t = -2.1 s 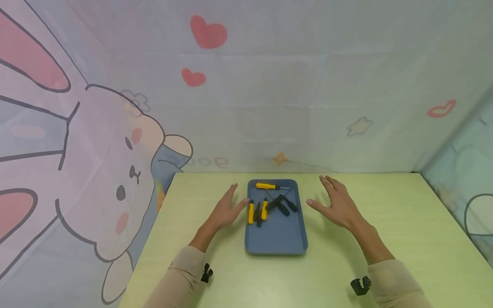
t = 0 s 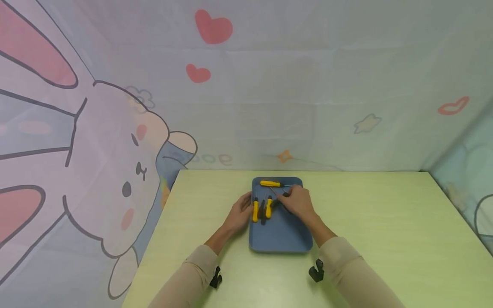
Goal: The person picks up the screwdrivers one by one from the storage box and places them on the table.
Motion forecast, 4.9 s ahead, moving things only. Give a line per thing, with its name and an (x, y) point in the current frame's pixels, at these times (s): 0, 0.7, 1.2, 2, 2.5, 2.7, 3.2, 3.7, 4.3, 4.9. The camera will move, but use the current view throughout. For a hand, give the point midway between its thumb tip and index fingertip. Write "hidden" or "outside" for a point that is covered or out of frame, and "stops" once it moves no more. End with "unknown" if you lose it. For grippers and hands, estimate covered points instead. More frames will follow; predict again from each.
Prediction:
black ribbed-handle screwdriver: (277, 201) (275, 203) (281, 204) (286, 195) (291, 193) (294, 193) (301, 191) (308, 194) (313, 197) (315, 202)
right hand: (279, 196) (277, 196) (281, 196) (283, 193) (287, 192) (291, 191) (297, 190) (303, 190) (308, 194) (310, 200)

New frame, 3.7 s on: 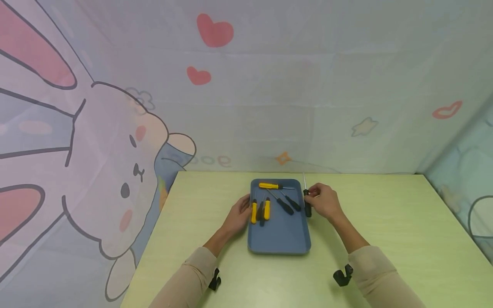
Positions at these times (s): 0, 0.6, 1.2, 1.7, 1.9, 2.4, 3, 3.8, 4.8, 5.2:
black ribbed-handle screwdriver: (307, 196) (311, 199) (314, 204) (316, 208) (315, 208) (315, 209) (315, 210) (310, 204) stops
right hand: (302, 192) (306, 196) (308, 202) (310, 204) (309, 205) (309, 206) (311, 203) (297, 186) (276, 183) (272, 181)

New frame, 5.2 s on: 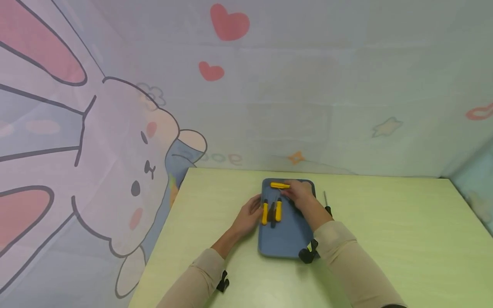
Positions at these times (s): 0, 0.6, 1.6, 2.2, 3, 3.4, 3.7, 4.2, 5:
yellow-handled screwdriver: (287, 187) (290, 184) (287, 183) (286, 185) (287, 187) (298, 193) (308, 192) (312, 193) (332, 199)
right hand: (284, 180) (290, 180) (287, 182) (289, 182) (286, 183) (296, 186) (303, 187) (306, 190) (325, 195)

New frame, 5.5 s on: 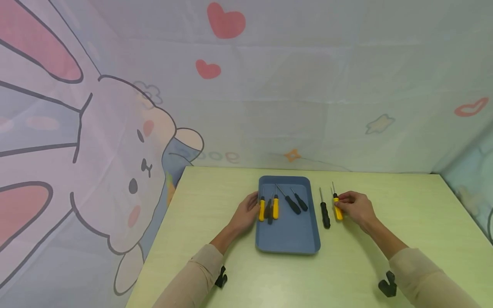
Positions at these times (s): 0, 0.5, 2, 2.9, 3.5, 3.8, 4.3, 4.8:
yellow-handled screwdriver: (337, 202) (336, 208) (340, 221) stops
right hand: (329, 198) (329, 205) (321, 193) (297, 190) (293, 192) (292, 197) (293, 197) (291, 194)

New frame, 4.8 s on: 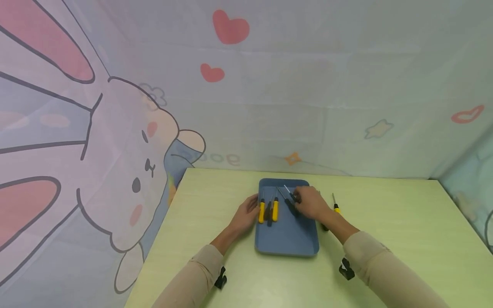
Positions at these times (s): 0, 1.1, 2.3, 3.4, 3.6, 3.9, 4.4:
small black screwdriver: (294, 196) (321, 197) (347, 210) (351, 220) stops
right hand: (291, 197) (315, 196) (340, 209) (339, 205) (332, 200) (321, 195) (309, 195)

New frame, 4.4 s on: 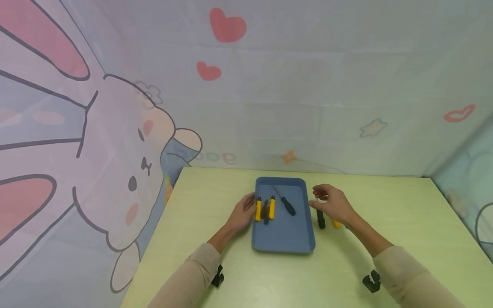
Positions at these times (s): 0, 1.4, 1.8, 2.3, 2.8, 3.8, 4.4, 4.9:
long dark-handled screwdriver: (284, 200) (284, 200) (284, 199) (285, 199) (286, 197) (302, 191) (314, 192) (324, 192)
right hand: (305, 193) (285, 197) (283, 202) (284, 202) (286, 199) (300, 194) (311, 196) (321, 196)

